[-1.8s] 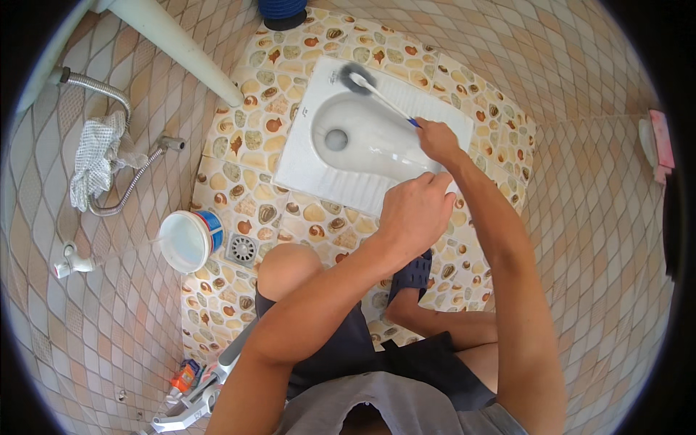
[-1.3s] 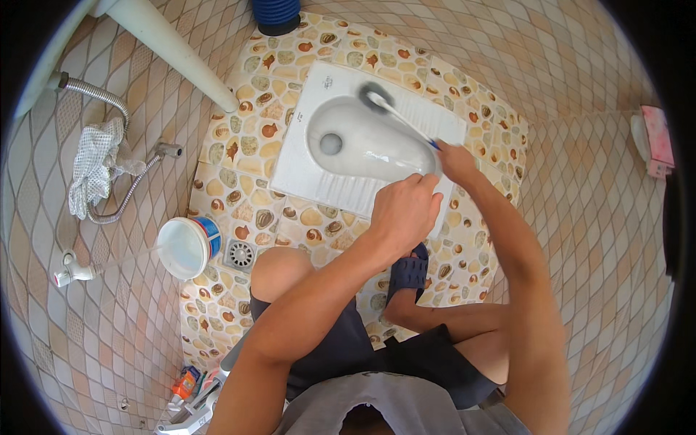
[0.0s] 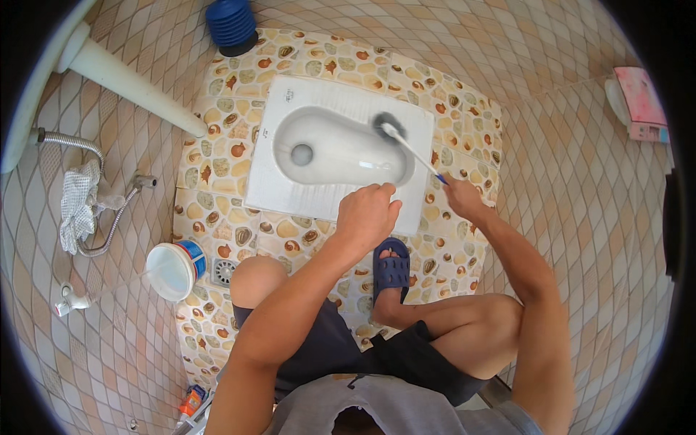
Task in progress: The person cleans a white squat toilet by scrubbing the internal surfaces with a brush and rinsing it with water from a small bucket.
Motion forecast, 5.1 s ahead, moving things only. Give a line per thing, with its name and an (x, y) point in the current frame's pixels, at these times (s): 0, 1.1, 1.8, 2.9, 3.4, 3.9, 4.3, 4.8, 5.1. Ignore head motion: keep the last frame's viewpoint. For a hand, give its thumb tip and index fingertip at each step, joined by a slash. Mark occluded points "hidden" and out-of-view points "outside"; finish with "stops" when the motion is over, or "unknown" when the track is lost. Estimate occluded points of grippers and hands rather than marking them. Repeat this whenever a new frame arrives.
white toilet brush with grey bristles and blue grip: (414, 153) (313, 137) (303, 148) (344, 120) (440, 136) (404, 142) (362, 140) (345, 139) (349, 138)
white tap handle with red dot: (62, 308) (62, 308) (62, 308) (68, 299) (65, 294) (64, 289) (65, 292) (67, 297) (64, 303)
left hand: (398, 205)/(391, 197) (384, 169)/(377, 149) (76, 330)/(65, 330) (61, 293)/(61, 294) (59, 292)/(60, 291) (58, 287)/(58, 286) stops
right hand: (452, 186)/(449, 179) (375, 171)/(374, 164) (349, 159)/(348, 153) (392, 146)/(391, 143) (484, 162)/(483, 161) (450, 179)/(448, 171) (414, 160)/(415, 157) (399, 150)/(399, 141) (406, 150)/(405, 141)

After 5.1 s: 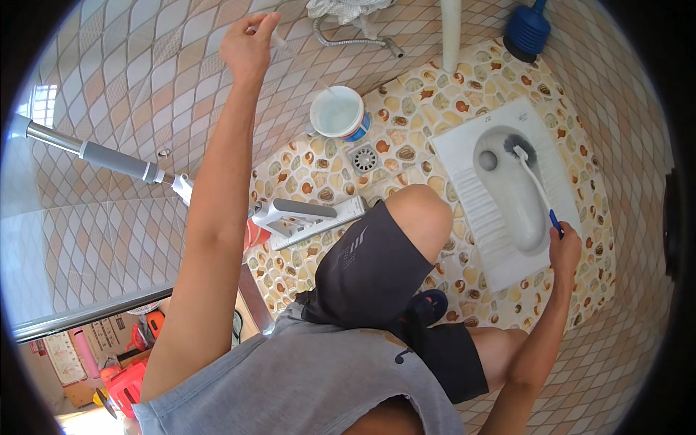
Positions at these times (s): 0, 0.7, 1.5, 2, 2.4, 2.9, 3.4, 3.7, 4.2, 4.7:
white toilet brush with grey bristles and blue grip: (536, 182) (537, 189) (538, 200) (542, 209) (540, 214) (523, 215) (502, 209) (513, 236) (479, 237) (497, 228)
small white bucket with blue label: (339, 113) (339, 113) (339, 114) (367, 135) (372, 128) (365, 136) (418, 157) (413, 142) (403, 145) (414, 144)
left hand: (279, 16)/(266, 20) (276, 17)/(267, 16) (324, 128)/(329, 133) (355, 133)/(345, 130) (354, 128)/(349, 129) (343, 134)/(338, 134) (411, 154)/(401, 145) (399, 135)/(392, 137) (391, 135)/(384, 137) (404, 131)/(395, 134)
right hand: (556, 230)/(560, 225) (556, 234)/(561, 229) (554, 247)/(558, 243) (554, 253)/(556, 251) (552, 255)/(551, 257) (534, 255)/(532, 259) (504, 250)/(503, 252) (500, 286)/(504, 280) (476, 285)/(487, 270) (471, 279)/(486, 263)

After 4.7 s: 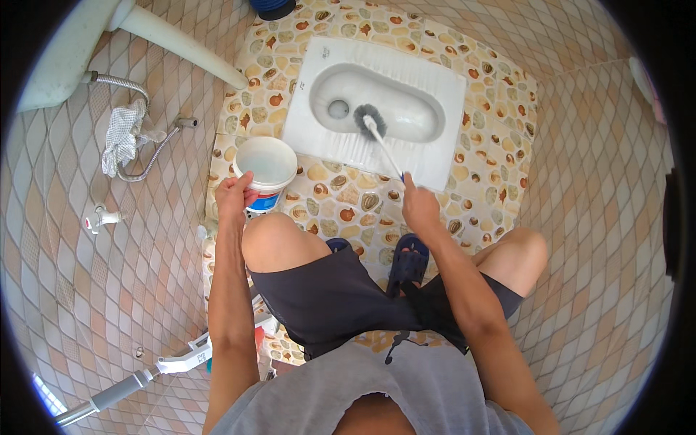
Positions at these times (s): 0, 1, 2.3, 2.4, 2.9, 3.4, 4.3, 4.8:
white toilet brush with grey bristles and blue grip: (387, 151) (376, 157) (422, 174) (412, 202) (428, 163) (468, 169) (483, 200) (437, 199)
small white bucket with blue label: (265, 170) (276, 171) (305, 152) (301, 147) (330, 150) (388, 185) (449, 204) (374, 192)
left hand: (247, 171)/(245, 179) (265, 169)/(255, 175) (288, 145)/(277, 152) (284, 147)/(274, 154) (313, 150)/(302, 156) (379, 195)/(373, 201) (436, 217)/(433, 221) (366, 208)/(362, 215)
right hand: (411, 205)/(408, 183) (404, 206)/(402, 182) (430, 225)/(436, 201) (421, 246)/(430, 222) (429, 222)/(440, 200) (476, 224)/(482, 201) (497, 245)/(498, 229) (459, 235)/(459, 212)

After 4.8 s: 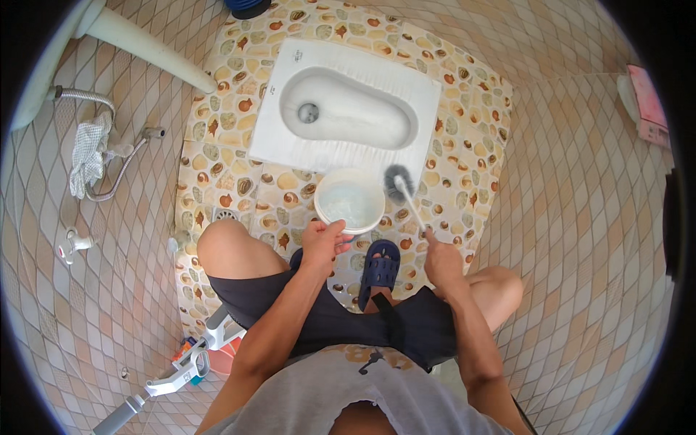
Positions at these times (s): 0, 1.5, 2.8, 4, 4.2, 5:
white toilet brush with grey bristles and blue grip: (411, 206) (344, 151) (275, 93) (295, 141) (310, 131) (305, 177)
small white bucket with blue label: (349, 201) (192, 151) (216, 135) (187, 219) (185, 208) (180, 211)
left hand: (341, 217)/(337, 224) (187, 186)/(193, 182) (238, 139)/(222, 146) (193, 240)/(199, 234) (190, 230)/(197, 225) (82, 259)/(83, 254)
right hand: (434, 240)/(433, 217) (379, 206)/(373, 180) (310, 125)/(298, 106) (338, 184)/(324, 159) (343, 181)/(331, 155) (353, 213)/(338, 189)

